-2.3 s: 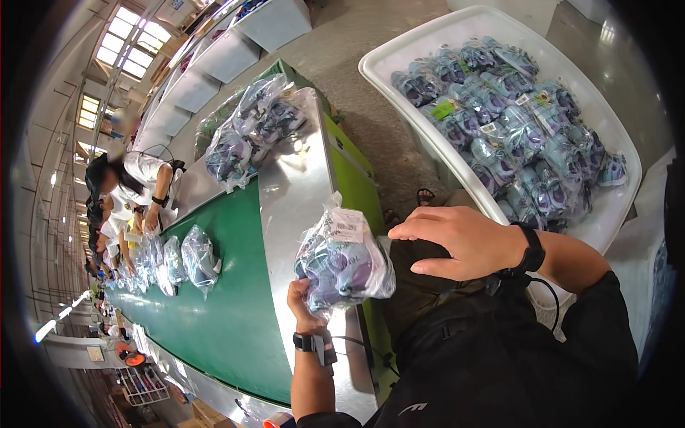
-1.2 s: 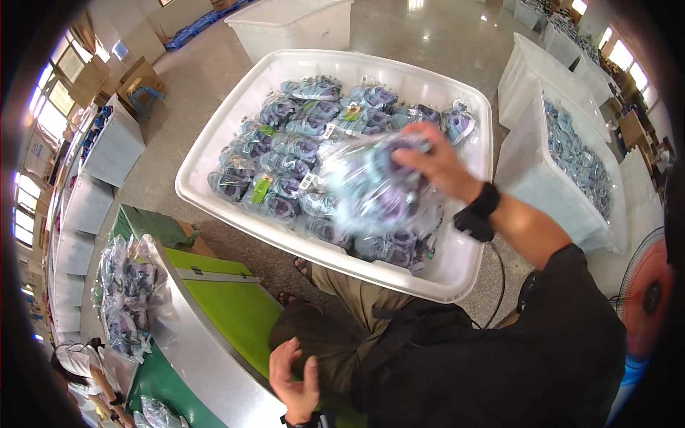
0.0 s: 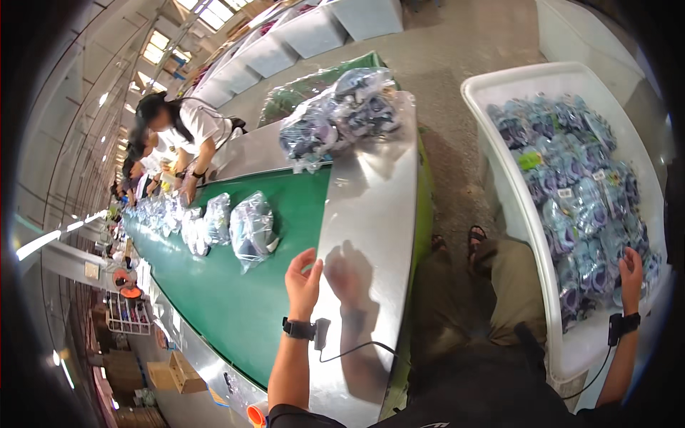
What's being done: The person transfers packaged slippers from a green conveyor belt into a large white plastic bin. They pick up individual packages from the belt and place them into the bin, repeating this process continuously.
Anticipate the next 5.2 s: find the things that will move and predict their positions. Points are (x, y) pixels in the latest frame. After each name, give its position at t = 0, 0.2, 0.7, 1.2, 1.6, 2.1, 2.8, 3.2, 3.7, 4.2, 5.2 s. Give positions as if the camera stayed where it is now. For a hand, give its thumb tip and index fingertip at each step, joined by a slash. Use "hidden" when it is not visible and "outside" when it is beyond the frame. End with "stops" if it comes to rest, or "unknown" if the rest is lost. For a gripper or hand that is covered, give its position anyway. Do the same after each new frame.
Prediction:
bagged pair of blue-purple slippers: (252, 230) (252, 230) (265, 226) (325, 279) (349, 282) (481, 293) (628, 305) (609, 310) stops
left hand: (321, 261)/(315, 251) (272, 248)/(262, 242) (264, 243)/(265, 249) (283, 285)/(284, 274) (323, 294)/(314, 270) (403, 287)/(420, 276) (392, 283)/(393, 274) (383, 285)/(385, 276) (378, 289)/(379, 277) (378, 288)/(379, 277) (387, 288)/(391, 275)
right hand: (625, 264)/(630, 252) (618, 255)/(622, 237) (586, 251)/(591, 230) (582, 263)/(589, 236) (523, 284)/(524, 253) (444, 327)/(436, 297) (627, 332)/(625, 309) (604, 328)/(605, 311) (599, 328)/(602, 314) (596, 329)/(603, 312) (593, 332)/(599, 312)

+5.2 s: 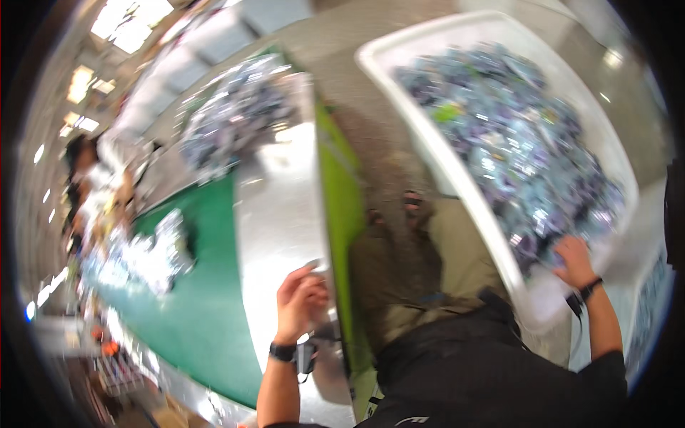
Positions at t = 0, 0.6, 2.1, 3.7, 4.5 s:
bagged pair of blue-purple slippers: (174, 242) (174, 242) (255, 265) (559, 270) (537, 278)
left hand: (309, 281)/(311, 267) (236, 269)/(234, 263) (227, 288)/(223, 280) (343, 296)/(351, 262) (350, 279)/(352, 249)
right hand: (558, 272)/(558, 250) (531, 238)/(529, 218) (496, 275)/(484, 255) (576, 293)/(572, 257) (553, 291)/(546, 274)

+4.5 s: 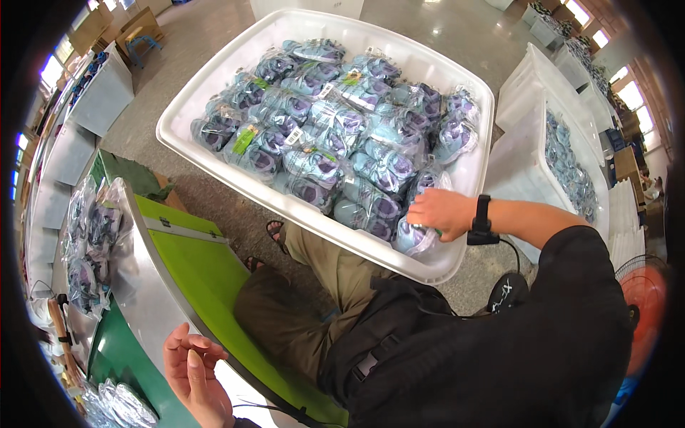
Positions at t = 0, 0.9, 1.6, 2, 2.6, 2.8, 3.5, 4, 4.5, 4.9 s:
bagged pair of blue-purple slippers: (428, 182) (430, 179) (444, 171) (439, 169) (437, 177) (438, 177) (443, 172) stops
left hand: (189, 351)/(184, 324) (210, 343)/(208, 324) (249, 320)/(244, 302) (267, 312)/(261, 294) (257, 320)/(252, 304) (263, 318)/(258, 302) (235, 320)/(243, 310) (214, 349)/(210, 343) (197, 344)/(195, 338) (183, 330)/(185, 325)
right hand: (441, 232)/(420, 224) (427, 192)/(427, 180) (468, 162)/(464, 155) (443, 189)/(426, 183) (446, 197)/(439, 187) (442, 197)/(433, 187) (416, 239)/(409, 224) (283, 256)/(280, 244) (280, 246)/(288, 236) (274, 224)/(282, 219)

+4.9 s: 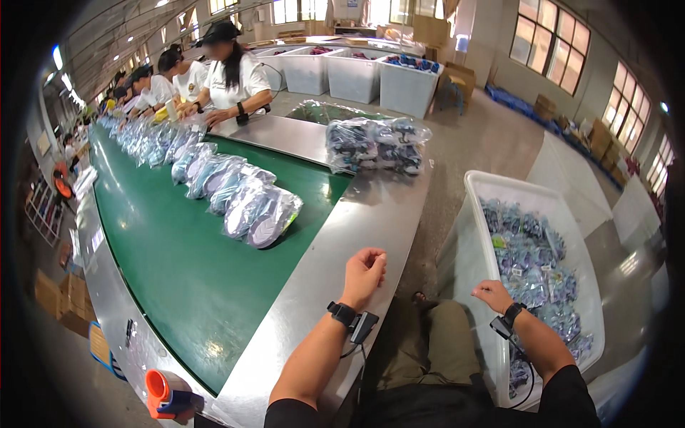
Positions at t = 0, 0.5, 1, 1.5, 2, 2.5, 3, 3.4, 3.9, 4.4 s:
bagged pair of blue-purple slippers: (263, 215) (263, 215) (271, 215) (253, 224) (288, 252) (311, 245) (337, 286) (381, 305) (553, 209) (555, 217)
left hand: (383, 256)/(385, 257) (367, 249)/(371, 247) (294, 222)/(282, 210) (257, 221)/(232, 219) (284, 271)/(271, 263) (310, 257)/(302, 232) (343, 280)/(343, 259) (376, 269)/(376, 258) (369, 279)/(367, 275) (335, 277)/(331, 274)
right hand: (475, 292)/(477, 296) (406, 180)/(389, 199) (373, 212)/(367, 223) (400, 246)/(397, 254) (408, 241)/(406, 249) (407, 239)/(406, 245) (401, 228)/(389, 247) (426, 260)/(416, 261) (577, 210)/(573, 219) (523, 227)/(514, 229)

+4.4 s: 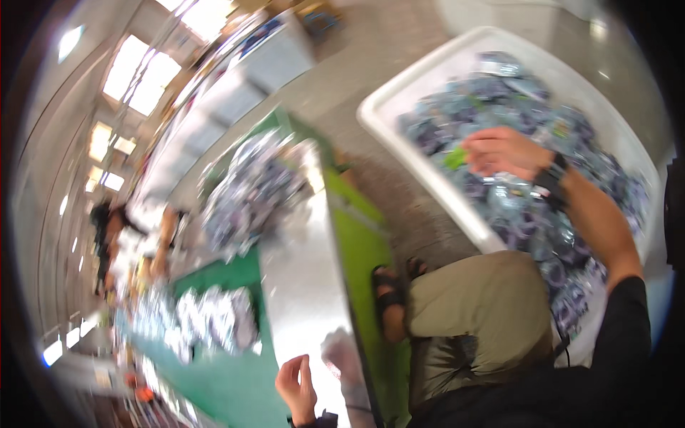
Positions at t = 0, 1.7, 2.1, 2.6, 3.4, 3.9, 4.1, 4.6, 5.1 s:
bagged pair of blue-purple slippers: (228, 319) (291, 335) (294, 329) (319, 336) (418, 344) (495, 82) stops
left hand: (306, 361)/(304, 357) (283, 367)/(283, 345) (288, 356)/(276, 343) (290, 358)/(303, 347) (352, 399)/(344, 340) (329, 380)/(325, 361) (329, 385)/(326, 368) (356, 397)/(351, 378) (283, 367)/(285, 355)
right hand: (475, 143)/(466, 149) (342, 237)/(347, 251) (359, 203)/(358, 218) (359, 213)/(356, 228) (408, 300)/(412, 299) (539, 81)/(537, 95) (524, 107)/(515, 117) (444, 185)/(429, 195) (348, 269)/(342, 283)

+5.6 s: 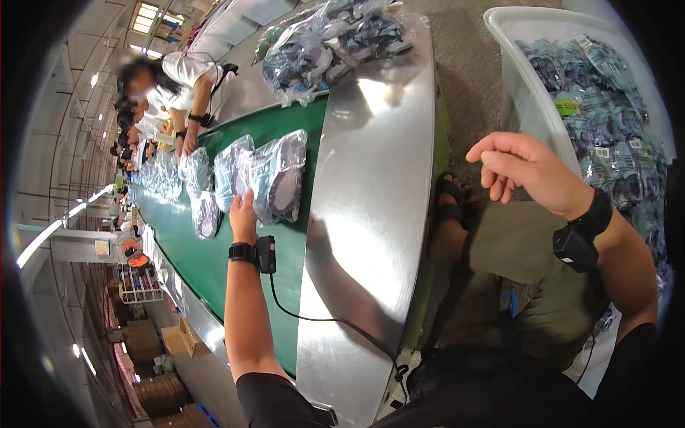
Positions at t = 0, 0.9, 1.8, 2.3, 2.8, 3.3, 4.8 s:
bagged pair of blue-purple slippers with green tag: (276, 178) (348, 232) (393, 308) (478, 281) (581, 56) (574, 58) (574, 58)
bagged pair of blue-purple slippers: (232, 171) (232, 171) (232, 171) (232, 171) (232, 171) (232, 171) (335, 222)
left hand: (249, 190)/(250, 194) (318, 242)/(298, 219) (358, 286)/(370, 258) (379, 291)/(380, 231) (328, 287)/(325, 267) (323, 255)/(325, 244) (288, 245)/(280, 231)
right hand: (488, 155)/(475, 164) (464, 204)/(458, 204) (451, 181)/(446, 216) (517, 190)/(517, 207) (611, 81)/(607, 93) (559, 218)/(529, 201) (500, 254)/(494, 233)

